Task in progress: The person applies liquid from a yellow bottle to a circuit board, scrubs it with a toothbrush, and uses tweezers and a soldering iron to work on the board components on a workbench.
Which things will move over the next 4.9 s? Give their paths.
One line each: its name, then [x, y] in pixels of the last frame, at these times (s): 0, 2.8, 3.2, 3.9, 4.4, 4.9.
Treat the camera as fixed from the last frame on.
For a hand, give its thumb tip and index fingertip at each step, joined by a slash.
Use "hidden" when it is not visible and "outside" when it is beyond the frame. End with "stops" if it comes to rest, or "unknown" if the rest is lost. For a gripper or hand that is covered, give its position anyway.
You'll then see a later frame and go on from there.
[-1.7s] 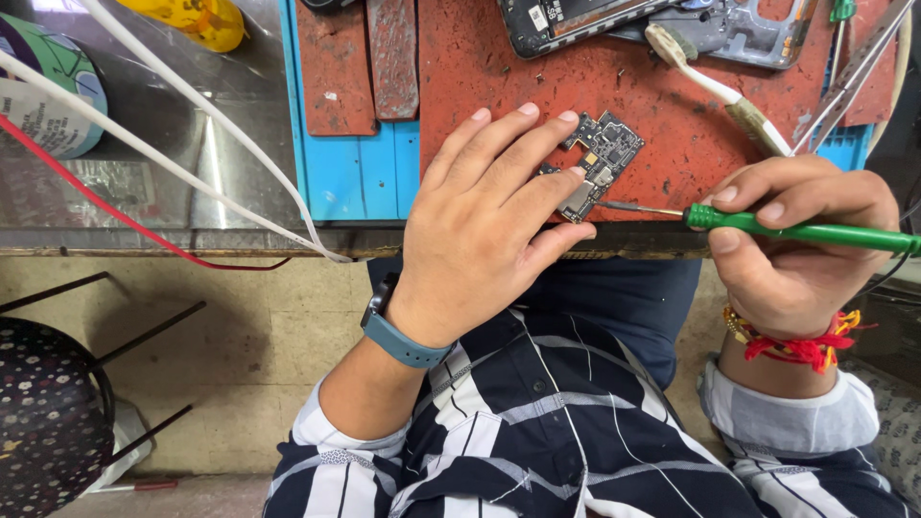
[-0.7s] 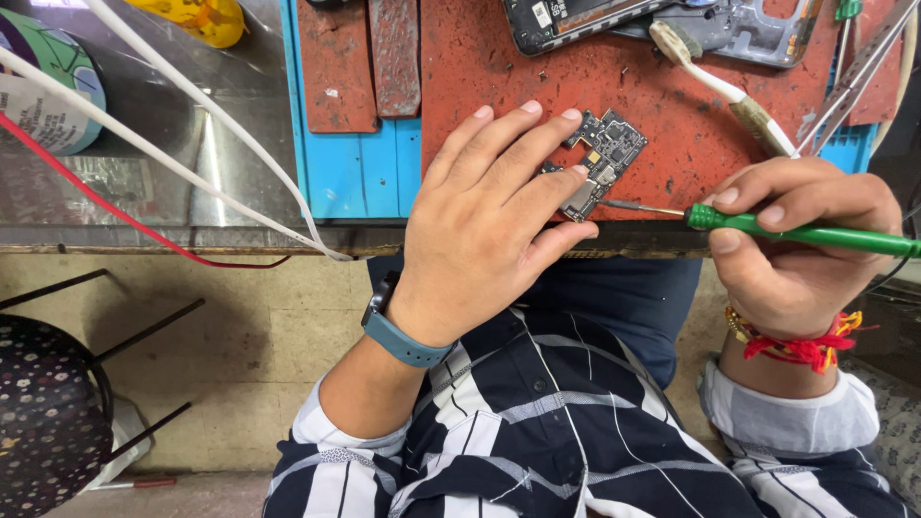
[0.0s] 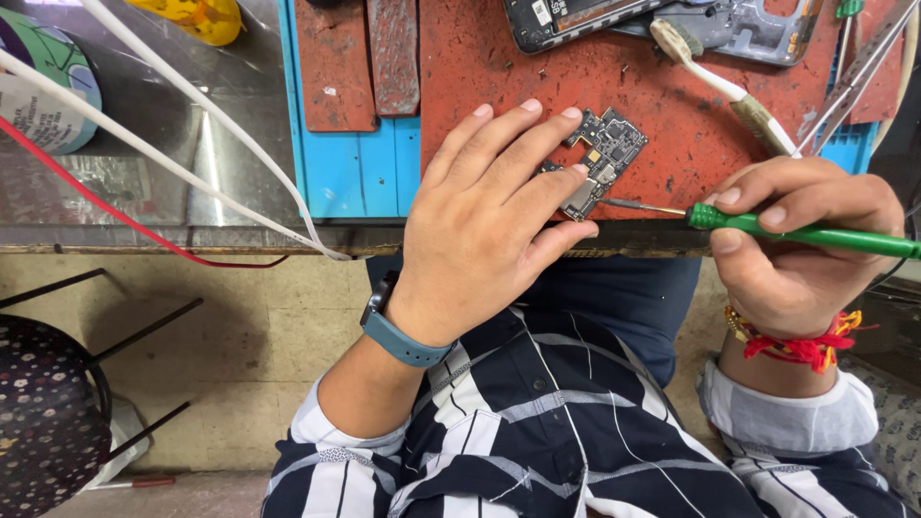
right hand: [719, 224]/[784, 207] [724, 215]/[795, 208] [728, 221]/[795, 209] [726, 219]/[796, 211] [738, 218]/[810, 209] [748, 216]/[820, 204]

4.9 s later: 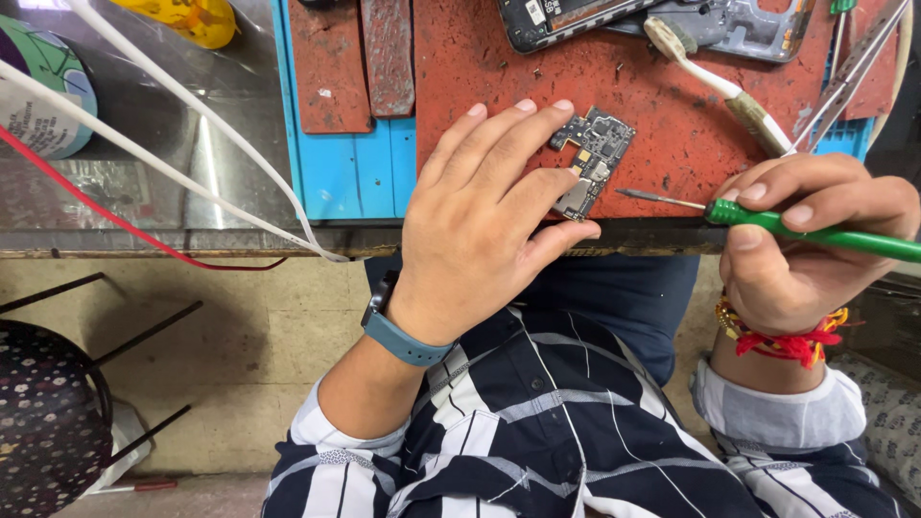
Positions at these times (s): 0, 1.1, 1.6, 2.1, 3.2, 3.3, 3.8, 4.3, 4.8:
left hand: [591, 232]/[563, 182] [591, 230]/[576, 166] [591, 232]/[575, 168] unknown
right hand: [741, 218]/[812, 206] [722, 221]/[789, 209] [719, 220]/[783, 209] [724, 218]/[787, 207] [731, 215]/[796, 204] stops

